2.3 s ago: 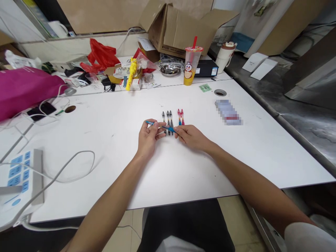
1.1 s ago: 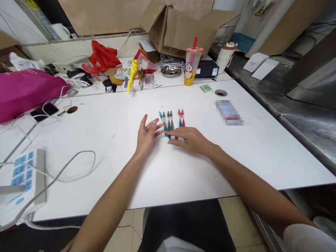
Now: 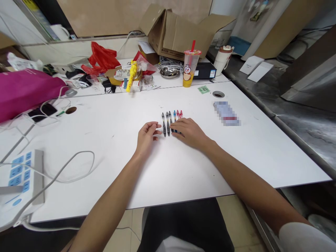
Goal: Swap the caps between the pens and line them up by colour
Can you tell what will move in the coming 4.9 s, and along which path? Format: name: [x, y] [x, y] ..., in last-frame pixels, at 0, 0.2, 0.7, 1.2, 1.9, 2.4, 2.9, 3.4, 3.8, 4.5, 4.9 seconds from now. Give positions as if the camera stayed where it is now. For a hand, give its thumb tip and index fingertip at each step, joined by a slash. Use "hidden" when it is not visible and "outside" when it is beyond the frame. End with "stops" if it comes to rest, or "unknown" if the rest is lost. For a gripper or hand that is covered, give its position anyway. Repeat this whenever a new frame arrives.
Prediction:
black pen: [171, 122] [173, 122] [163, 117] [162, 128] [161, 127] [161, 126] [157, 123] [158, 123] [159, 123] [157, 121] [157, 121]
left hand: [156, 125]/[158, 125] [155, 125]/[158, 125] [152, 119]/[155, 121] [159, 123]/[156, 125] [158, 122]/[157, 125] [156, 122]/[156, 126] [144, 121]/[146, 124] [149, 118]/[149, 122] [151, 119]/[151, 121] [145, 118]/[144, 119] [145, 118]/[144, 119]
right hand: [173, 133]/[168, 129] [175, 128]/[172, 126] [178, 126]/[176, 124] [169, 134]/[174, 142] [172, 129]/[174, 126] [174, 131]/[171, 132] [178, 124]/[176, 121] [178, 123]/[177, 125] [176, 124]/[177, 128] [179, 122]/[180, 126] [179, 123]/[180, 127]

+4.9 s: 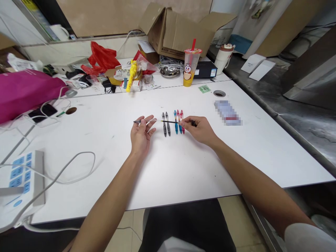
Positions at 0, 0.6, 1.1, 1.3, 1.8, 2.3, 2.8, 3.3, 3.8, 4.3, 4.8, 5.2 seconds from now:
black pen: [158, 121] [160, 123] [163, 124] [163, 126] [162, 125] [163, 125] [162, 126] [161, 127] [159, 133] [173, 122] stops
left hand: [145, 118]/[145, 119] [154, 120]/[151, 122] [160, 123]/[157, 122] [161, 123]/[158, 123] [156, 121]/[154, 123] [156, 120]/[155, 123] [157, 121]/[155, 124] [157, 122]/[150, 117] [156, 122]/[151, 115] [155, 123]/[153, 119] [155, 125]/[155, 123] [155, 125]/[156, 123]
right hand: [179, 123]/[180, 127] [178, 126]/[178, 127] [175, 130]/[173, 124] [175, 128]/[174, 130] [174, 129]/[176, 129] [174, 128]/[176, 133] [174, 127]/[176, 139] [172, 131]/[172, 142] [170, 146]/[162, 136] [173, 135]/[169, 129] [173, 135]/[171, 132] [173, 135]/[170, 133]

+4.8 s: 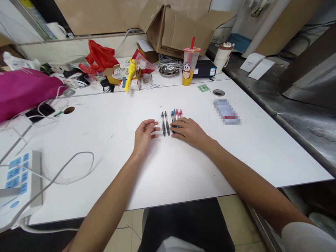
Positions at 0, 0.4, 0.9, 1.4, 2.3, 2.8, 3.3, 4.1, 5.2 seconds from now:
black pen: [167, 123] [167, 123] [167, 123] [168, 122] [159, 128] [159, 127] [159, 127] [153, 123] [156, 122]
left hand: [154, 124]/[154, 122] [154, 124]/[155, 123] [154, 125]/[155, 123] [154, 124]/[155, 123] [155, 119]/[155, 124] [154, 119]/[155, 123] [154, 120]/[156, 124] [138, 118]/[142, 123] [143, 116]/[147, 120]
right hand: [172, 135]/[170, 131] [172, 134]/[169, 132] [172, 134]/[168, 129] [172, 129]/[167, 126] [168, 134]/[172, 144] [171, 130]/[172, 125] [171, 130]/[169, 127] [182, 118]/[185, 119] [179, 124]/[179, 123]

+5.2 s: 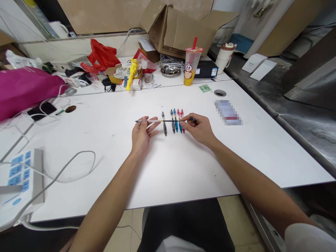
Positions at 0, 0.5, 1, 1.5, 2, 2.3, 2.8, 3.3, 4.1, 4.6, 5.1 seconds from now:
black pen: [158, 121] [159, 122] [158, 122] [160, 124] [163, 127] [162, 127] [161, 125] [162, 127] [157, 128] [157, 131] [170, 122]
left hand: [145, 116]/[148, 119] [148, 117]/[151, 120] [147, 117]/[149, 121] [151, 118]/[153, 122] [160, 121]/[159, 122] [156, 119]/[155, 123] [155, 119]/[155, 123] [157, 119]/[156, 123] [153, 119]/[146, 116] [155, 120]/[149, 115] [157, 122]/[158, 121]
right hand: [180, 123]/[181, 123] [178, 126]/[178, 124] [178, 125]/[176, 123] [176, 129]/[172, 126] [172, 130]/[172, 132] [172, 131]/[170, 131] [172, 129]/[173, 132] [171, 130]/[174, 139] [174, 128]/[174, 135] [169, 148]/[161, 136] [171, 136]/[165, 129]

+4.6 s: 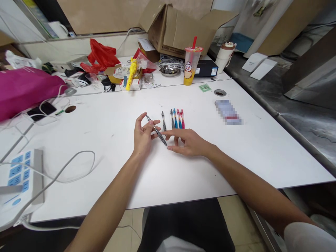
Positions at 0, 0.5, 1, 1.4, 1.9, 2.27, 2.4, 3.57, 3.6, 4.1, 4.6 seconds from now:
black pen: [157, 131] [170, 122] stops
left hand: [154, 120]/[149, 115] [156, 122]/[157, 120] [157, 124]/[160, 123] [154, 123]/[156, 123] [152, 119]/[154, 119] [158, 121]/[157, 123] [158, 120]/[156, 123] [155, 119]/[157, 126] [154, 119]/[157, 126] [145, 119]/[147, 123] [147, 117]/[148, 122]
right hand: [169, 148]/[161, 136] [170, 135]/[165, 129] [168, 137]/[163, 129] [168, 130]/[164, 128] [176, 128]/[173, 127] [171, 128]/[172, 140] [171, 132]/[175, 139] [176, 130]/[174, 133] [175, 129]/[174, 133] [180, 121]/[178, 120] [178, 125]/[179, 122]

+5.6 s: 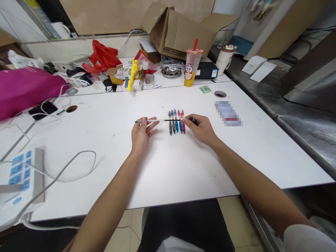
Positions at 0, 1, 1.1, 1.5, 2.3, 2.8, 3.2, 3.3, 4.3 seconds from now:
black pen: [159, 121] [163, 126] [164, 126] [163, 125] [162, 126] [162, 126] [160, 127] [160, 127] [161, 133]
left hand: [146, 117]/[148, 120] [158, 120]/[157, 124] [160, 122]/[159, 124] [161, 123]/[157, 124] [157, 119]/[156, 123] [159, 120]/[156, 123] [158, 121]/[155, 123] [158, 121]/[155, 124] [159, 124]/[156, 122]
right hand: [183, 120]/[185, 126] [176, 131]/[171, 127] [175, 131]/[171, 126] [174, 130]/[174, 128] [174, 130]/[175, 131] [173, 129]/[174, 136] [172, 132]/[173, 137] [172, 131]/[173, 140] [186, 126]/[190, 132]

